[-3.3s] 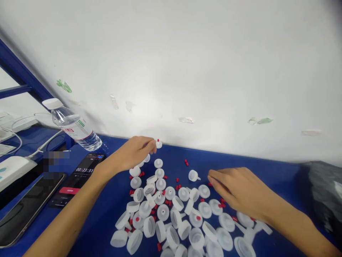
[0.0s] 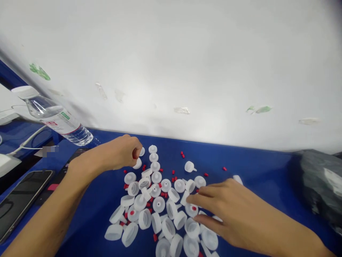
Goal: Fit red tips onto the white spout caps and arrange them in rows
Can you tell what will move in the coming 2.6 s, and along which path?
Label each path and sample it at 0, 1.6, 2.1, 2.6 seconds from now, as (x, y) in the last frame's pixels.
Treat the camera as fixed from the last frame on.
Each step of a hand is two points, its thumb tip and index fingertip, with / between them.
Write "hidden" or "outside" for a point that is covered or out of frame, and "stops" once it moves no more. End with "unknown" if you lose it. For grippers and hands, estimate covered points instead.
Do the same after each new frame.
left hand: (130, 160)/(131, 162) (130, 163)/(128, 169) (136, 163)/(132, 169) (140, 163)/(135, 164)
right hand: (197, 216)/(198, 212) (197, 210)/(200, 220) unknown

